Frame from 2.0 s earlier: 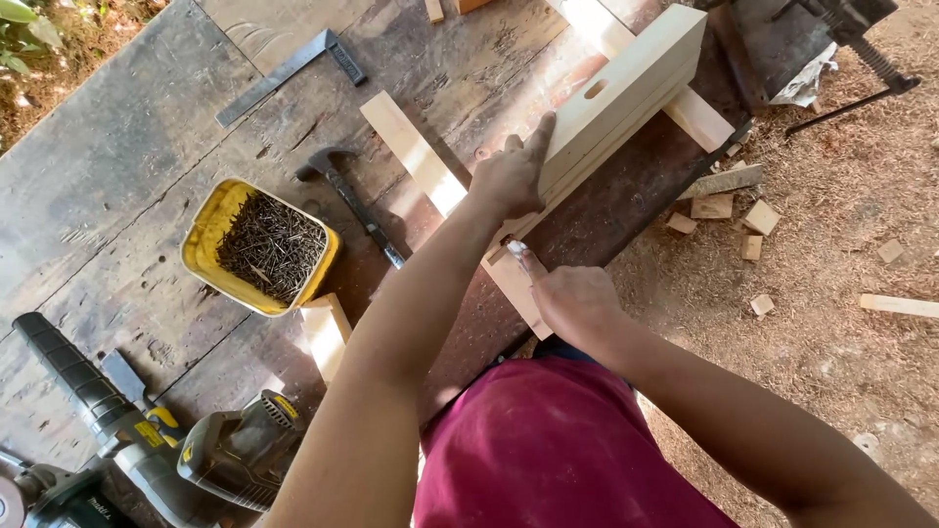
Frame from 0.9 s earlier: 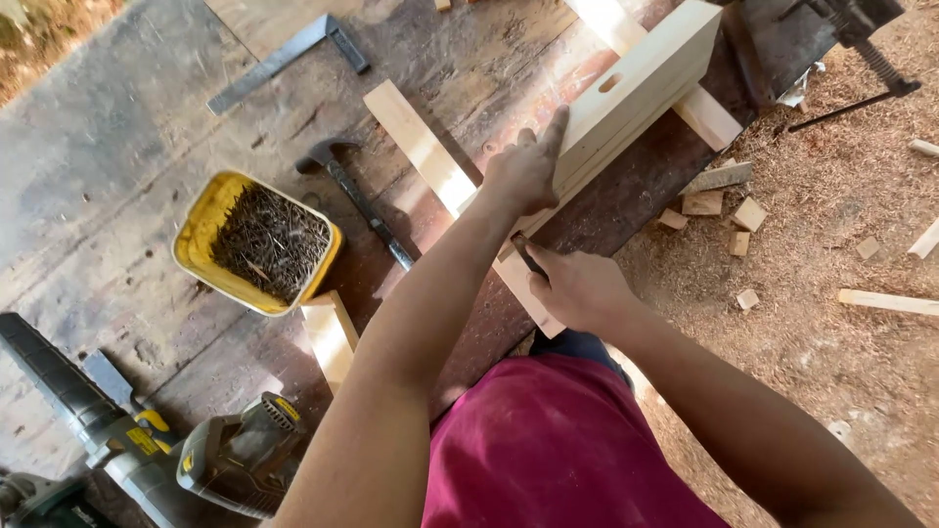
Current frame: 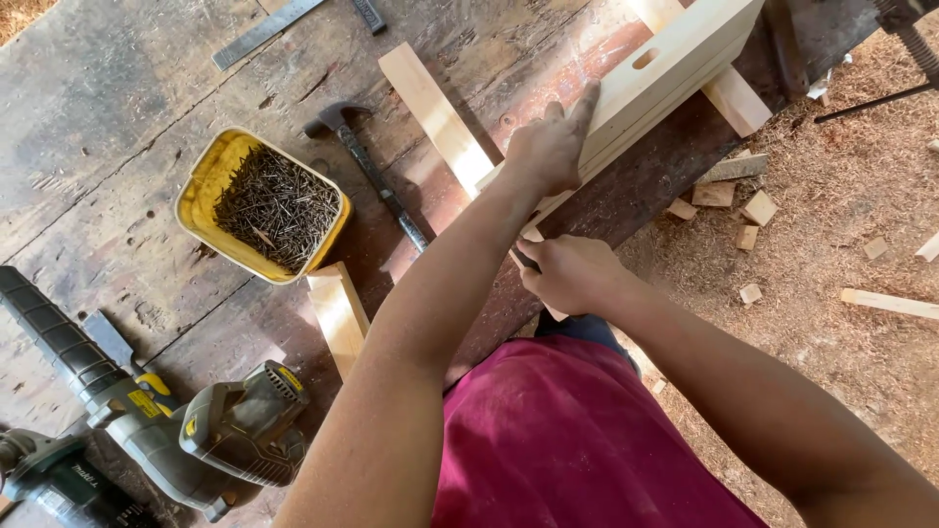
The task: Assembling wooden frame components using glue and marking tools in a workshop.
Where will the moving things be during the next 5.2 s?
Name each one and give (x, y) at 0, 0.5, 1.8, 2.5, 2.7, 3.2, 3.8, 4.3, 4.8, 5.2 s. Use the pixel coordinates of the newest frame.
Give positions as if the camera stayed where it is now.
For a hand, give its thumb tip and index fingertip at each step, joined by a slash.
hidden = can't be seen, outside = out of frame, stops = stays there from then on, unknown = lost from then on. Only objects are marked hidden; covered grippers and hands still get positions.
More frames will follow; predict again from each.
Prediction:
dark glue-spreading knife: (527, 260) (522, 261) (588, 241) (579, 242) (578, 238) (548, 268) (557, 235) (563, 242) (545, 244) (603, 269)
left hand: (560, 172)/(593, 75) (557, 170)/(593, 74) (572, 177)/(586, 70) (569, 181)/(585, 72) (568, 180)/(586, 70) (570, 178)/(584, 69) (570, 179)/(586, 71) (566, 177)/(588, 72) (565, 181)/(589, 74) (556, 167)/(569, 65)
right hand: (528, 272)/(524, 239) (523, 277)/(519, 237) (590, 263)/(575, 223) (584, 260)/(568, 227) (583, 261)/(566, 227) (555, 289)/(540, 252) (559, 256)/(548, 218) (567, 265)/(555, 227) (540, 261)/(529, 225) (610, 297)/(594, 259)

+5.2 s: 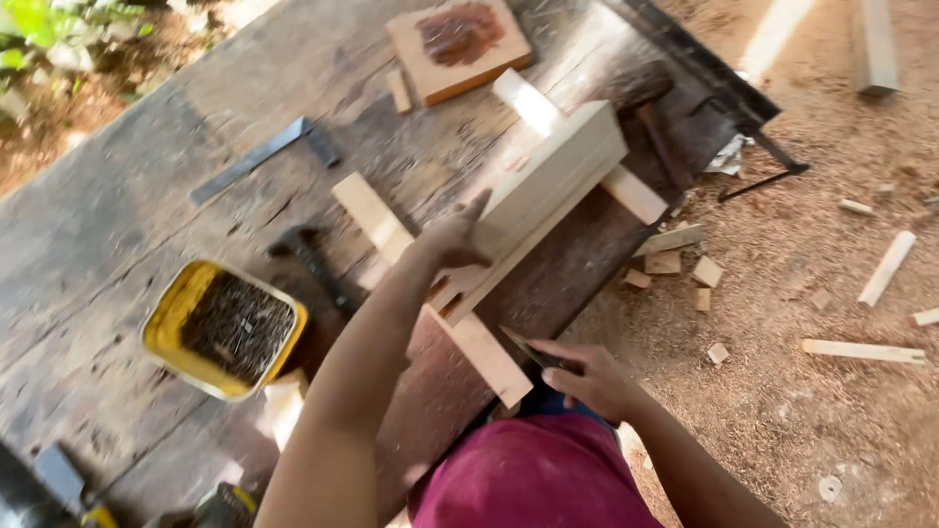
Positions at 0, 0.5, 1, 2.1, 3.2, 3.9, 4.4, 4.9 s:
stack of mortised wooden boards: (531, 205) (528, 200) (550, 133) (510, 223) (510, 223) (510, 223) (506, 225) (496, 199)
dark glue-spreading knife: (538, 355) (637, 310) (711, 171) (481, 28) (451, 40) (451, 50) (677, 97) (639, 122)
left hand: (489, 268)/(488, 186) (526, 239)/(498, 159) (574, 145)/(509, 78) (544, 202)/(530, 209) (438, 112)/(393, 86) (428, 121)/(395, 90) (517, 215)/(533, 151) (531, 204)/(517, 135)
right hand: (547, 381)/(531, 346) (646, 326)/(630, 300) (718, 181)/(696, 159) (500, 35)/(487, 30) (472, 34)/(444, 34) (471, 46)/(449, 46) (686, 91)/(662, 84) (660, 134)/(636, 125)

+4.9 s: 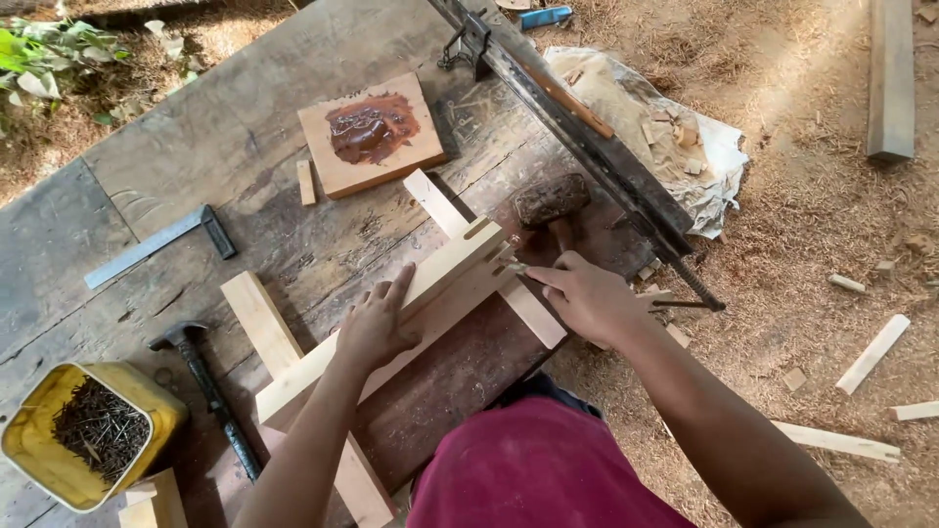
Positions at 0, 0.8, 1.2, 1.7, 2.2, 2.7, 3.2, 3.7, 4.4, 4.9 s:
dark glue-spreading knife: (531, 273) (522, 284) (512, 276) (506, 260) (521, 255) (545, 251) (523, 278) (530, 272) (534, 284) (520, 290)
right hand: (548, 294)/(532, 271) (533, 306)/(522, 280) (518, 297)/(508, 275) (531, 278)/(528, 279) (544, 271)/(526, 262) (569, 283)/(557, 264) (542, 295)/(523, 277) (546, 285)/(518, 271) (553, 309)/(539, 286) (526, 303)/(519, 280)

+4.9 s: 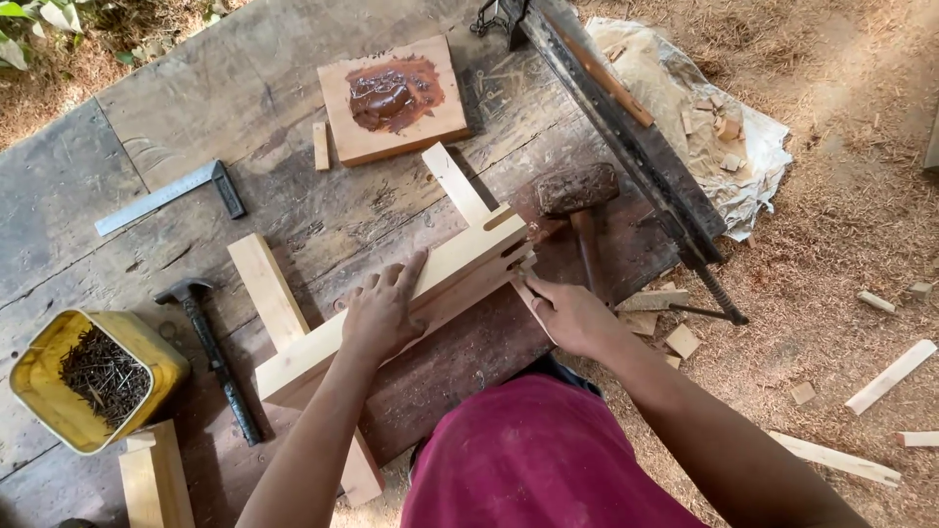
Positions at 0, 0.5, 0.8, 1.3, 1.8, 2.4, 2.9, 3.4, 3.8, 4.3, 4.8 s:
stack of mortised wooden boards: (399, 308) (399, 304) (398, 308) (397, 308) (400, 311) (399, 288) (415, 296) (405, 322) stops
dark glue-spreading knife: (531, 286) (528, 269) (530, 262) (544, 257) (566, 268) (614, 313) (538, 182) (449, 213) (420, 228) (411, 303) (411, 315)
wooden rail with tenon ends: (147, 484) (147, 484) (147, 484) (147, 484) (147, 484) (147, 484) (147, 484) (147, 484) outside (213, 494) (362, 349)
left hand: (425, 328)/(420, 249) (426, 329)/(421, 248) (427, 330)/(420, 249) (425, 331)/(420, 249) (425, 329)/(417, 247) (408, 304)/(402, 233) (444, 326)/(443, 254) (363, 387)/(317, 373) (203, 524)/outside (262, 483)/(186, 477) (401, 366)/(349, 347)
right hand: (537, 301)/(532, 275) (555, 292)/(540, 279) (559, 288)/(554, 283) (574, 278)/(554, 266) (588, 284)/(563, 262) (612, 331)/(602, 304) (556, 192)/(549, 178) (445, 189)/(442, 187) (416, 211)/(409, 211) (426, 306)/(404, 296) (417, 352)/(416, 293)

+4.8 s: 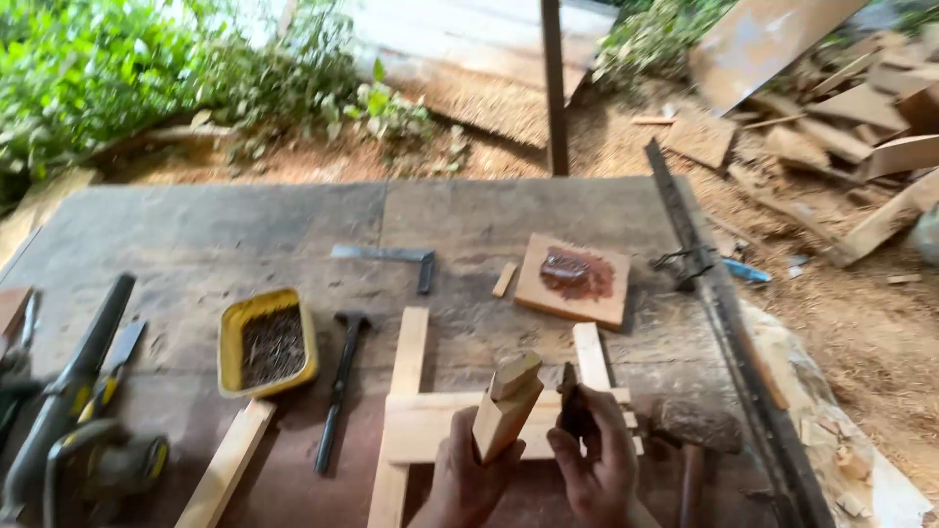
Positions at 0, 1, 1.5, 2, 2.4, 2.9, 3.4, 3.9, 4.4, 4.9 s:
dark glue-spreading knife: (569, 403) (583, 430) (615, 462) (608, 454) (596, 435) (641, 461) (589, 466) (606, 453) (587, 458) (577, 493)
wooden rail with tenon ends: (502, 414) (530, 407) (508, 440) (517, 442) (512, 452) (499, 443) (507, 443) (511, 444) (511, 439) (499, 427)
left hand: (521, 447)/(491, 407) (536, 440)/(509, 385) (499, 452)/(486, 396) (494, 472)/(501, 405) (495, 475)/(498, 412) (488, 479)/(484, 409) (484, 484)/(490, 408) (481, 483)/(496, 409) (479, 481)/(491, 406) (482, 464)/(487, 398)
right hand: (559, 435)/(583, 389) (571, 456)/(585, 406) (655, 497)/(649, 448) (639, 498)/(617, 450) (634, 477)/(610, 425) (655, 490)/(624, 438) (628, 506)/(589, 456) (640, 496)/(604, 452) (633, 500)/(595, 454) outside/(579, 484)

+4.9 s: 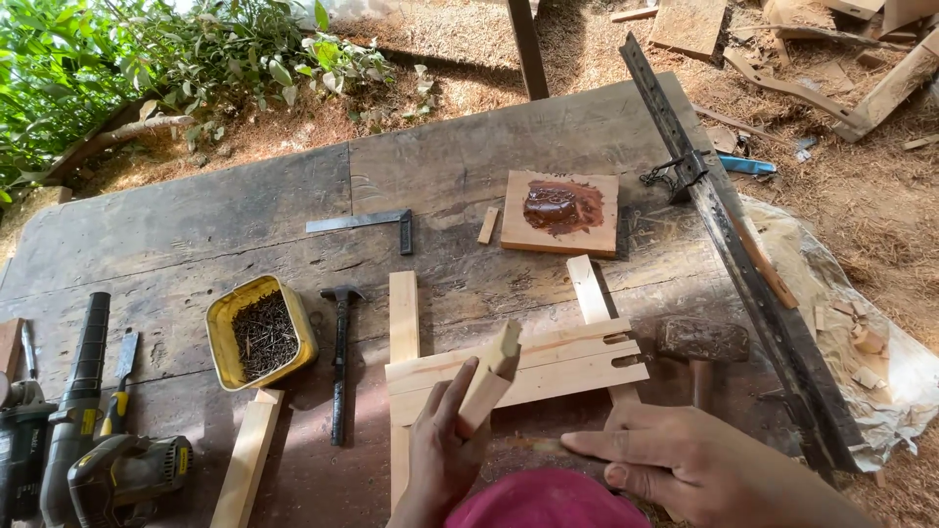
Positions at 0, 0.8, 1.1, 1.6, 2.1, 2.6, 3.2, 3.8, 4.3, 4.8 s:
dark glue-spreading knife: (565, 444) (622, 324) (549, 310) (549, 218) (548, 215) (544, 218) (541, 277) (525, 353) (577, 376) (555, 383)
wooden rail with tenon ends: (487, 384) (482, 373) (491, 363) (486, 354) (488, 355) (478, 362) (462, 315) (479, 340) (464, 368) (479, 388)
left hand: (477, 422)/(472, 358) (499, 435)/(507, 401) (489, 410)/(465, 348) (482, 389)/(469, 334) (483, 388)/(470, 335) (481, 390)/(469, 334) (475, 342)/(444, 324) (499, 365)/(458, 328) (475, 380)/(442, 349) (478, 403)/(454, 365)
right hand: (608, 474)/(567, 434) (598, 341)/(594, 351) (539, 322)/(533, 331) (551, 225)/(550, 212) (551, 218)/(546, 210) (547, 221)/(543, 213) (543, 294)/(535, 277) (517, 376)/(519, 330) (597, 410)/(582, 361) (586, 420)/(558, 385)

